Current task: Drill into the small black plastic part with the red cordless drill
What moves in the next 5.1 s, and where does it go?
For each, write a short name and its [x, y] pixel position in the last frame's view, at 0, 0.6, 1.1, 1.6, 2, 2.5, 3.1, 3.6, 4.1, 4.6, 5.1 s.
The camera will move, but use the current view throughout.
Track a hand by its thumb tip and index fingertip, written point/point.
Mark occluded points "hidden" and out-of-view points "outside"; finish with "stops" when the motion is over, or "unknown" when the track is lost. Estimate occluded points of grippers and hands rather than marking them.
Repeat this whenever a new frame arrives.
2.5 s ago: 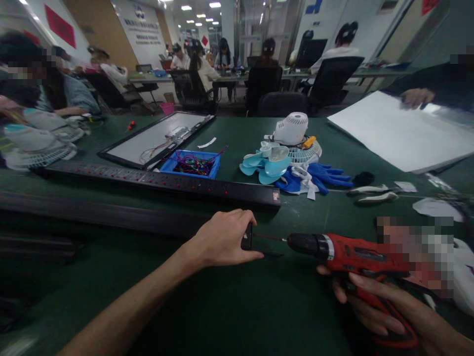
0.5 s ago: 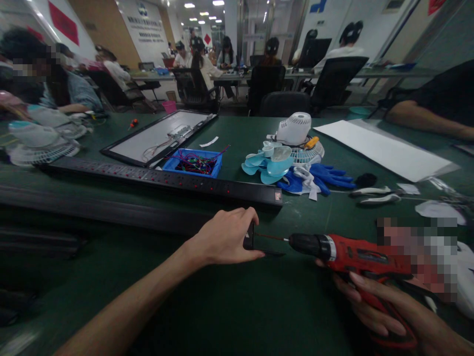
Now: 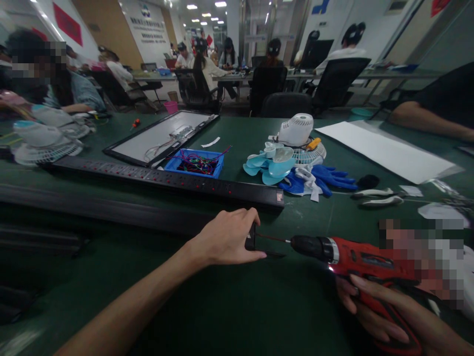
right hand: [347, 273]/[346, 297] [348, 275]/[352, 299] [347, 276]/[349, 299] [346, 274]/[342, 295] [356, 270]/[333, 285] [348, 266]/[331, 283] [346, 276]/[352, 305] [346, 276]/[359, 310] [351, 279]/[363, 309] [358, 277]/[347, 292] [355, 273]/[345, 292]

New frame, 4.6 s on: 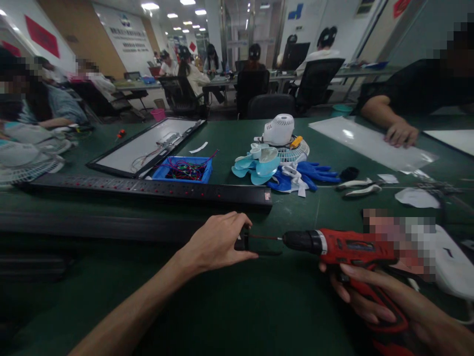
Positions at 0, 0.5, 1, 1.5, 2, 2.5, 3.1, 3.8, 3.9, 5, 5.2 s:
right hand: [342, 266]/[334, 281] [339, 262]/[332, 282] [334, 266]/[326, 282] [333, 264]/[329, 281] [331, 265]/[337, 284] [330, 264]/[338, 286] [335, 260]/[317, 271] [328, 268]/[325, 282] [329, 268]/[330, 286] [333, 266]/[336, 288] [336, 268]/[338, 288]

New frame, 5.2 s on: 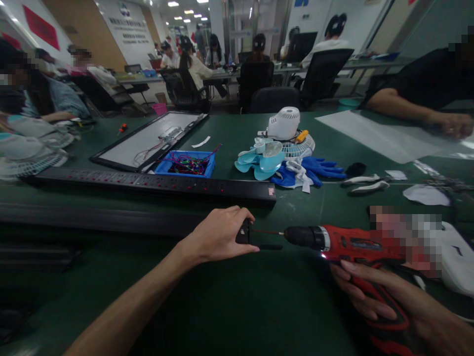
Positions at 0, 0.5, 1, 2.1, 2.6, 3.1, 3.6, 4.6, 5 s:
right hand: [341, 264]/[343, 284] [347, 262]/[340, 279] [346, 259]/[331, 269] [338, 261]/[328, 273] [337, 261]/[334, 280] [338, 261]/[336, 279] [337, 261]/[342, 283] stops

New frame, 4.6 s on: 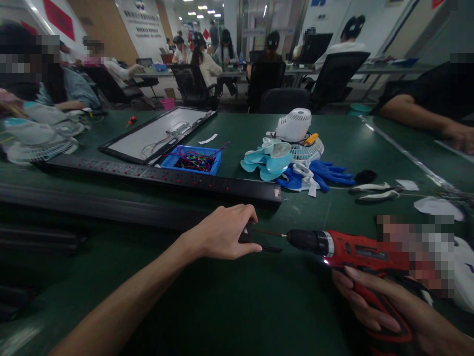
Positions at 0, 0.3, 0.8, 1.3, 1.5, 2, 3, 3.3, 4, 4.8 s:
right hand: [342, 269]/[348, 294] [339, 267]/[347, 294] [341, 266]/[339, 286] [346, 256]/[329, 277] [345, 253]/[329, 279] [341, 271]/[329, 282] [341, 269]/[343, 288] [343, 268]/[348, 290] [347, 270]/[347, 288] [351, 266]/[346, 292]

